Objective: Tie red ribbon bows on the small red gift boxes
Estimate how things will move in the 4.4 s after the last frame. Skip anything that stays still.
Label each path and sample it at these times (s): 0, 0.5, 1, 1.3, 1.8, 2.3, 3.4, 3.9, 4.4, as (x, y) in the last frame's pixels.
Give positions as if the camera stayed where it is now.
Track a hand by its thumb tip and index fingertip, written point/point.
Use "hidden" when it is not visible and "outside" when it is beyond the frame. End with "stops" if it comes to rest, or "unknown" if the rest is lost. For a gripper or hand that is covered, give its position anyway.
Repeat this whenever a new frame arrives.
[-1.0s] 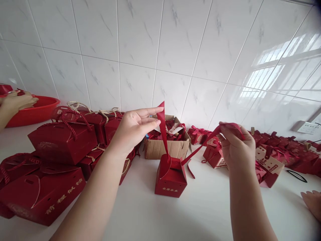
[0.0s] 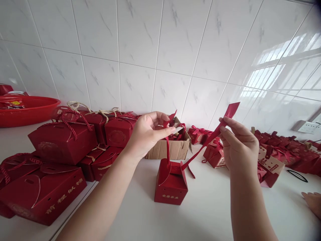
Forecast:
red satin ribbon: (181, 159) (180, 159) (181, 159) (180, 161) (180, 161) (179, 160) (186, 143) (184, 141) (174, 171)
left hand: (177, 128)/(170, 123) (173, 120)/(171, 117) (173, 119)/(170, 117) (172, 118)/(170, 113) (175, 121)/(175, 116) (178, 125)/(177, 113) (186, 137)/(177, 138) (187, 143)/(184, 138) (173, 174)/(171, 183)
right hand: (220, 128)/(226, 120) (220, 129)/(226, 120) (222, 129)/(225, 120) (217, 129)/(217, 121) (214, 130)/(214, 123) (219, 129)/(218, 122) (188, 136)/(181, 133) (186, 135)/(179, 134) (182, 174)/(175, 176)

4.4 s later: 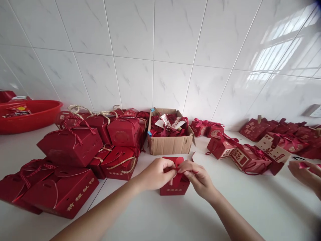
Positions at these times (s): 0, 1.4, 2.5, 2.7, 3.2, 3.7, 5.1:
small red gift box: (174, 181) (173, 176) (176, 175) (176, 176) (177, 175) (181, 174) (179, 179)
left hand: (177, 171)/(175, 180) (181, 195)/(187, 178) (147, 149)/(144, 150) (151, 152)/(147, 153) (151, 155)/(149, 157) (167, 164)/(164, 162) (169, 165)/(158, 171)
right hand: (186, 172)/(179, 175) (193, 178)/(185, 172) (210, 153)/(210, 156) (214, 152)/(214, 155) (218, 151)/(216, 155) (195, 163)/(192, 159) (194, 171)/(196, 173)

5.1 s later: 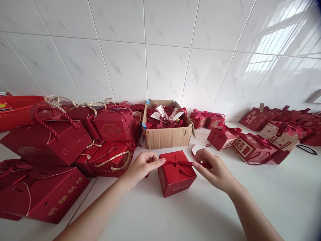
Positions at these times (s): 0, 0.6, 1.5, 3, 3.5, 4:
small red gift box: (177, 174) (179, 178) (179, 181) (182, 182) (183, 185) (188, 195)
red satin ribbon: (176, 163) (179, 168) (182, 170) (189, 170) (191, 172) (204, 166)
left hand: (165, 159)/(153, 166) (172, 165)/(159, 171) (174, 167)/(162, 173) (176, 167)/(167, 178) (177, 167)/(173, 175) (192, 155)/(203, 152)
right hand: (194, 165)/(197, 167) (193, 170)/(201, 184) (186, 173)/(180, 173) (194, 166)/(192, 162) (193, 164)/(187, 157) (189, 173)/(188, 184)

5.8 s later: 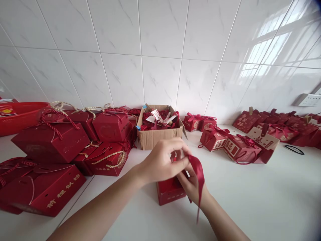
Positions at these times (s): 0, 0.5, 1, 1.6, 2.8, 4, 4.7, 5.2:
small red gift box: (171, 188) (171, 183) (169, 184) (169, 183) (169, 183) (169, 180) (166, 184) (166, 184)
red satin ribbon: (193, 166) (177, 161) (175, 162) (174, 160) (171, 165) (170, 167) (169, 167) (169, 169)
left hand: (188, 157)/(191, 159) (175, 154)/(175, 159) (169, 166)/(171, 163) (170, 165)/(172, 161) (166, 164)/(169, 169) (167, 165)/(169, 167) (164, 167)/(165, 168) (163, 167)/(164, 168)
right hand: (175, 166)/(176, 176) (174, 167)/(172, 174) (173, 168)/(173, 176) (175, 166)/(174, 166) (176, 166)/(171, 167) (175, 164)/(172, 176) (179, 167)/(175, 166) (190, 160)/(189, 159)

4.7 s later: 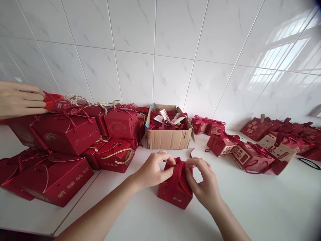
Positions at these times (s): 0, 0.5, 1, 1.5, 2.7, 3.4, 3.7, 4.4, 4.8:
small red gift box: (176, 185) (176, 186) (176, 188) (176, 189) (174, 184) (172, 190) stops
red satin ribbon: (179, 168) (179, 171) (181, 171) (181, 170) (176, 170) (175, 178) (175, 177) (182, 176) (184, 177)
left hand: (174, 168)/(175, 169) (173, 168)/(174, 169) (173, 170)/(176, 174) (173, 167)/(174, 170) (172, 159)/(170, 161) (169, 157)/(169, 154) (175, 165)/(174, 164) (181, 173)/(180, 174) (181, 176)/(177, 175)
right hand: (189, 169)/(186, 168) (201, 164)/(200, 162) (189, 167)/(187, 156) (189, 167)/(189, 166) (191, 174)/(173, 174) (188, 177)/(171, 184) (189, 173)/(178, 177) (191, 169)/(190, 168) (194, 167)/(194, 166)

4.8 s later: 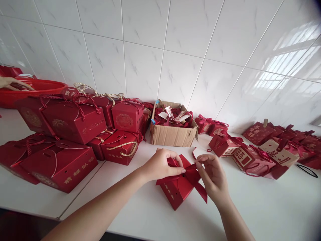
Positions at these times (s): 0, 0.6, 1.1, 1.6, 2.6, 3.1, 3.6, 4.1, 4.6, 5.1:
small red gift box: (177, 184) (177, 184) (177, 184) (177, 184) (177, 186) (177, 185) (177, 183) (177, 183) (177, 182) (185, 174)
red satin ribbon: (190, 172) (184, 170) (183, 168) (187, 169) (189, 172) (189, 172) (182, 169) (183, 167) (182, 165) (189, 159)
left hand: (187, 171)/(182, 170) (183, 163)/(179, 161) (185, 162)/(182, 160) (187, 169)/(188, 159) (185, 174)/(184, 171) (185, 173)/(183, 169) (180, 148)/(177, 156) (177, 151)/(175, 151) (174, 158)/(177, 147) (181, 157)/(172, 161)
right hand: (200, 163)/(200, 162) (188, 168)/(186, 171) (193, 164)/(192, 160) (196, 164)/(193, 162) (200, 163)/(199, 164) (200, 163)/(199, 154) (184, 172)/(182, 169) (186, 169)/(186, 171) (185, 168)/(182, 169) (193, 161)/(192, 162)

